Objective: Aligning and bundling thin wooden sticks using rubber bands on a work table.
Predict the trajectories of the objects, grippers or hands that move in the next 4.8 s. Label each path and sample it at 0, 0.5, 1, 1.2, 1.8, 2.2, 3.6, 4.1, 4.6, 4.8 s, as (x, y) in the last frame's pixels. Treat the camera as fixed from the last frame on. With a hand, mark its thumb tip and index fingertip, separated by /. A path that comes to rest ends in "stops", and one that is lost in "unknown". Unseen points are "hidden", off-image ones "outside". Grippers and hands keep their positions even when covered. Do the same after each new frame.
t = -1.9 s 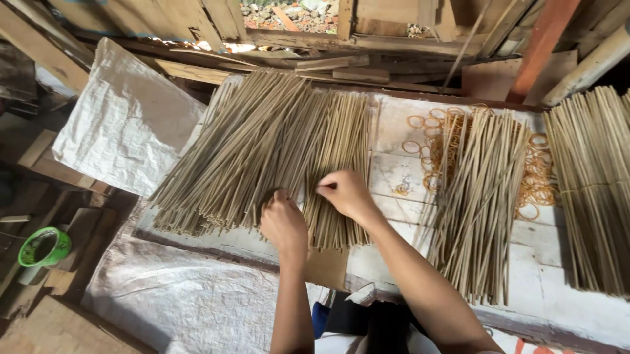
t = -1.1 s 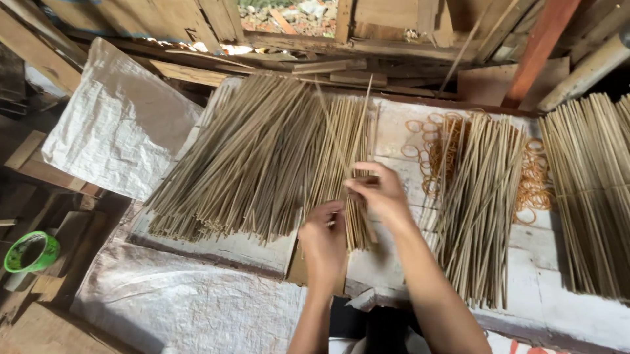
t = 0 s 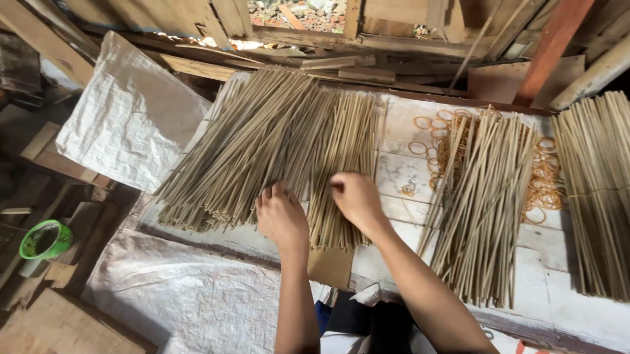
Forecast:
bundle of thin wooden sticks: (484, 208) (484, 208) (484, 208) (484, 208) (484, 208) (486, 204) (496, 209) (481, 208) (496, 164) (505, 112)
thin wooden stick: hidden (316, 156) (375, 185) (393, 173) hidden hidden hidden hidden hidden hidden
thin wooden stick: hidden (326, 166) (363, 188) (382, 182) hidden hidden hidden hidden hidden hidden
left hand: (289, 196)/(284, 188) (312, 199)/(312, 190) (376, 227)/(374, 206) (398, 238)/(394, 212) (440, 228)/(437, 209) (459, 229)/(436, 210) (520, 229)/(513, 219) (503, 212)/(461, 191) (517, 202)/(492, 181) (552, 141)/(529, 123)
right hand: (329, 193)/(325, 187) (320, 188)/(320, 182) (370, 220)/(366, 209) (393, 225)/(390, 215) (465, 239)/(476, 231) (503, 228)/(523, 231) (456, 250)/(489, 225) (458, 240)/(482, 219) (453, 226)/(473, 191) (453, 183)/(472, 156)

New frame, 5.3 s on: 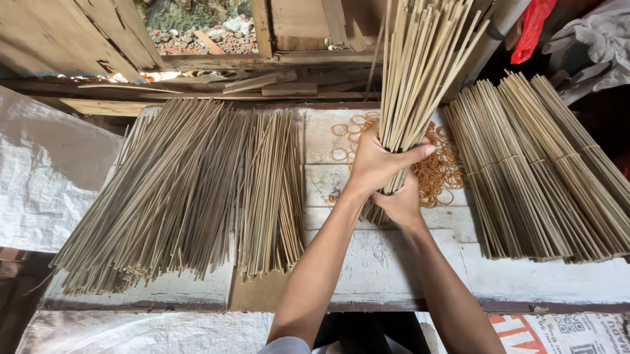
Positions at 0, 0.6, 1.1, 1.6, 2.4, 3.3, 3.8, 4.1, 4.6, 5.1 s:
bundle of thin wooden sticks: (404, 123) (327, 163) (323, 218) (323, 223) (325, 223) (338, 203) (339, 217) (350, 237) (345, 246) (377, 220)
orange rubber band: (339, 154) (339, 154) (339, 154) (342, 157) (436, 197) (376, 223) (383, 242) (436, 238) (391, 244) (366, 226)
left hand: (431, 152)/(418, 132) (415, 189)/(400, 151) (348, 227)/(350, 229) (341, 225)/(343, 228) (332, 217)/(340, 213) (331, 199)/(342, 177) (337, 227)/(342, 192) (339, 240)/(360, 214) (350, 243)/(356, 241) (341, 225)/(345, 221)
right hand: (365, 191)/(378, 168) (388, 194)/(398, 178) (372, 228)/(369, 210) (342, 166)/(344, 164) (421, 225)/(422, 190) (460, 233)/(449, 261) (461, 263)/(416, 290) (500, 241)/(457, 229) (412, 261)/(403, 217) (359, 239)/(365, 214)

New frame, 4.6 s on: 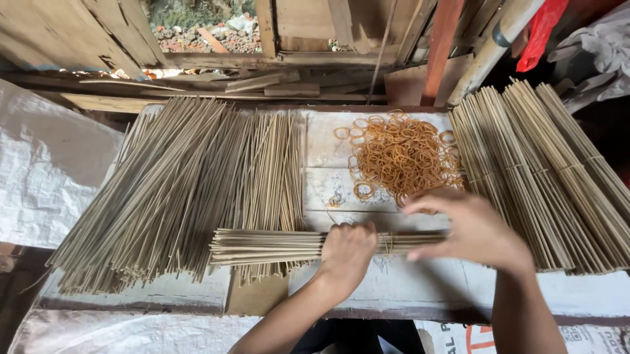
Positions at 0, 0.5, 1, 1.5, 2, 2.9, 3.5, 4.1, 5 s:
bundle of thin wooden sticks: (343, 245) (375, 220) (337, 208) (315, 214) (495, 156) (492, 170) (478, 179) stops
orange rubber band: (389, 244) (365, 225) (341, 207) (325, 214) (504, 152) hidden hidden hidden hidden
pair of thin wooden sticks: hidden hidden hidden hidden hidden hidden hidden (259, 197) (419, 205)
left hand: (348, 242)/(354, 240) (339, 223)/(343, 220) (300, 209)/(306, 209) (285, 192)/(302, 195) (519, 220)/(503, 178) (494, 197)/(492, 172) (251, 210)/(246, 206) (262, 216)/(264, 211) (417, 244)/(419, 239)
right hand: (409, 262)/(402, 217) (357, 238)/(364, 213) (385, 225)/(397, 211) (375, 266)/(368, 231) (512, 243)/(527, 195) (492, 205)/(495, 183) (264, 209)/(253, 193) (269, 202)/(271, 205) (421, 238)/(424, 232)

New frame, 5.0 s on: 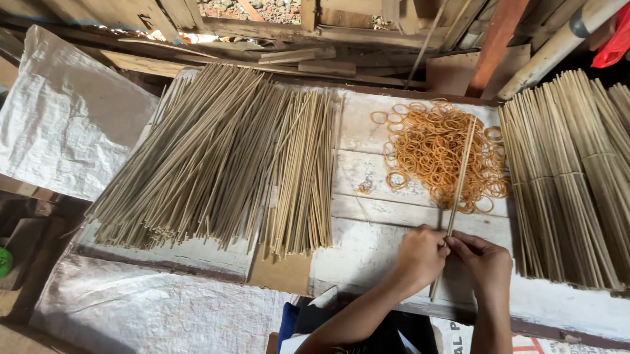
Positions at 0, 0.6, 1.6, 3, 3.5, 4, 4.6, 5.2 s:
pair of thin wooden sticks: hidden (314, 184) (421, 165) (456, 204) stops
thin wooden stick: hidden hidden hidden (310, 174) (342, 174) (347, 177) (405, 189) (359, 196)
thin wooden stick: hidden hidden hidden hidden (285, 186) (318, 187) (386, 219) (348, 213)
left hand: (447, 246)/(449, 242) (313, 203)/(309, 204) (415, 240)/(412, 225) (303, 214)/(304, 208) (286, 235)/(291, 233) (323, 267)/(318, 245) (399, 274)/(391, 247) (370, 265)/(357, 236)
right hand: (451, 240)/(454, 234) (322, 203)/(325, 196) (412, 220)/(418, 207) (317, 213)/(313, 198) (348, 219)/(349, 206) (350, 237)/(348, 218) (411, 252)/(410, 235) (378, 250)/(370, 231)

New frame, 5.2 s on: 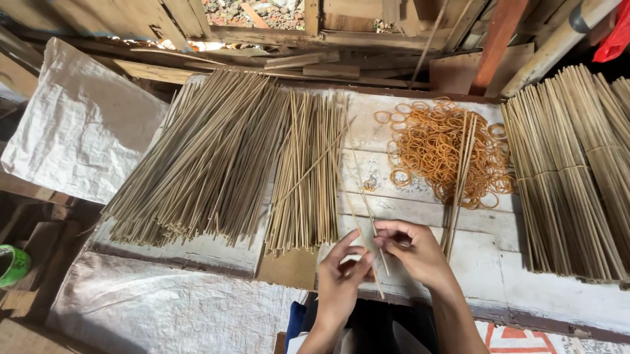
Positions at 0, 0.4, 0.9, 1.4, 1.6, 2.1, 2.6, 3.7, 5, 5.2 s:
thin wooden stick: (362, 192) (447, 191) (454, 199) hidden hidden hidden hidden hidden hidden hidden
thin wooden stick: (351, 206) (438, 195) (449, 199) hidden hidden hidden hidden hidden hidden hidden
pair of thin wooden sticks: hidden hidden hidden hidden (305, 174) (438, 192) (450, 201) hidden hidden hidden
left hand: (373, 256)/(360, 229) (439, 245)/(435, 224) (389, 220)/(389, 208) (289, 211)/(291, 206) (298, 210)/(299, 206) (432, 242)/(433, 233) (306, 190)/(306, 193) (302, 201)/(304, 201) (294, 203)/(288, 201) (292, 201)/(289, 198)
right hand: (381, 244)/(373, 226) (443, 242)/(446, 227) (433, 237)/(434, 229) (310, 200)/(313, 194) (316, 197)/(322, 184) (430, 231)/(437, 219) (351, 207)/(352, 200) (347, 204)/(348, 190) (300, 189)/(306, 192) (312, 192)/(314, 193)

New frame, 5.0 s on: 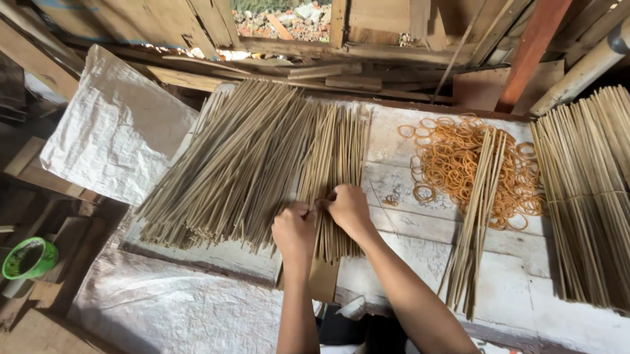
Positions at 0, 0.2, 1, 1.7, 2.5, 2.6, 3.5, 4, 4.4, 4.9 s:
pair of thin wooden sticks: (322, 192) (323, 191) (432, 207) hidden hidden hidden hidden hidden hidden hidden
pair of thin wooden sticks: hidden hidden hidden hidden (379, 186) (427, 198) (445, 209) (445, 209) hidden hidden
pair of thin wooden sticks: hidden hidden hidden hidden hidden hidden hidden (328, 187) (366, 189) (376, 187)
left hand: (315, 215)/(309, 212) (313, 212)/(310, 209) (430, 240)/(430, 226) (311, 205)/(309, 204) (369, 223)/(374, 215) (416, 242)/(420, 235) (318, 213)/(319, 210) (314, 207)/(315, 207) (368, 211)/(370, 203) (388, 225)/(387, 211)
right hand: (321, 201)/(328, 204) (333, 205)/(334, 205) (427, 229)/(432, 222) (335, 203)/(332, 199) (376, 204)/(382, 192) (417, 226)/(424, 214) (325, 198)/(327, 196) (331, 202)/(341, 197) (365, 207)/(365, 200) (371, 202)/(377, 191)

